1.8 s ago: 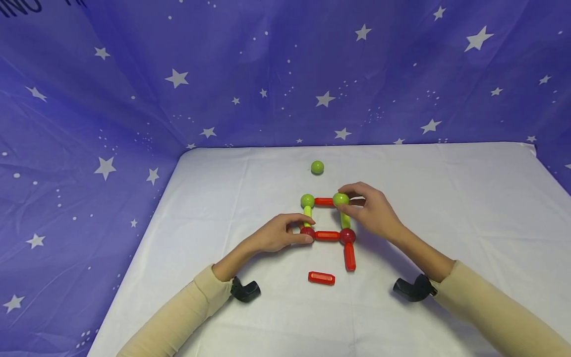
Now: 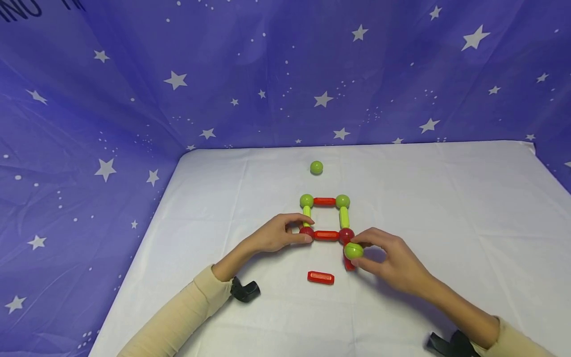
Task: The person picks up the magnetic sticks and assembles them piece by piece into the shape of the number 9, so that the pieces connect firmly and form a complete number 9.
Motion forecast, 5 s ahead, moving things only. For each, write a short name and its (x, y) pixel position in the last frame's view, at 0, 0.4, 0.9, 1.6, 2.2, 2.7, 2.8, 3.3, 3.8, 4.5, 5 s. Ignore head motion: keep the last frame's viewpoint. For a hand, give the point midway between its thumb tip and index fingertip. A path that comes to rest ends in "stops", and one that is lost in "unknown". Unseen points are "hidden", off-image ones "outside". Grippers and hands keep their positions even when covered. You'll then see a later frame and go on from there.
green magnetic ball: (353, 251) (356, 264) (355, 275) stops
left hand: (311, 234) (312, 234) (312, 234) (312, 234) (311, 235) (311, 235) (311, 234) (312, 234) (311, 233) (308, 231) (315, 268)
right hand: (350, 256) (352, 269) (352, 281) stops

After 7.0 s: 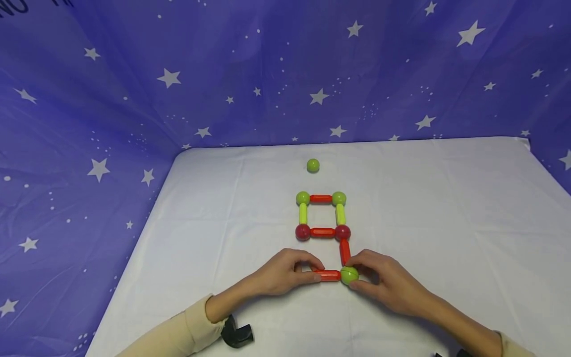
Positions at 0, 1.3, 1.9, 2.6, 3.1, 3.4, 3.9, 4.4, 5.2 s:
green magnetic ball: (313, 166) (313, 166) (313, 166) (313, 166) (313, 166) (313, 166) (313, 165) (309, 164) (298, 169)
left hand: (321, 278) (320, 277) (316, 269) (286, 190) (303, 166) (307, 160) (314, 166) (310, 164) (300, 167)

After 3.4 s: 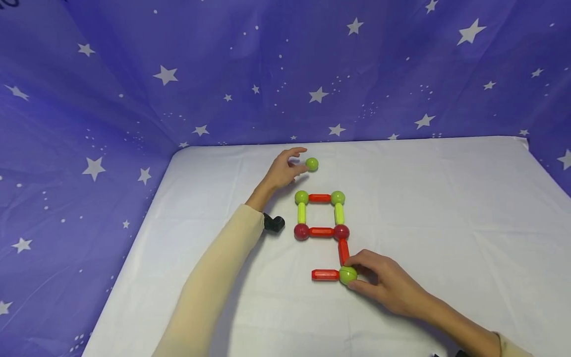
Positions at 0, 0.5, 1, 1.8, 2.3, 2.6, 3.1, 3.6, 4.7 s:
green magnetic ball: (311, 165) (312, 164) (308, 163) (297, 168) (297, 182) (294, 193) (291, 227) (295, 254) (302, 273)
left hand: (306, 159) (313, 165) (308, 163) (299, 166) (299, 179) (297, 191) (294, 228) (296, 258) (304, 278)

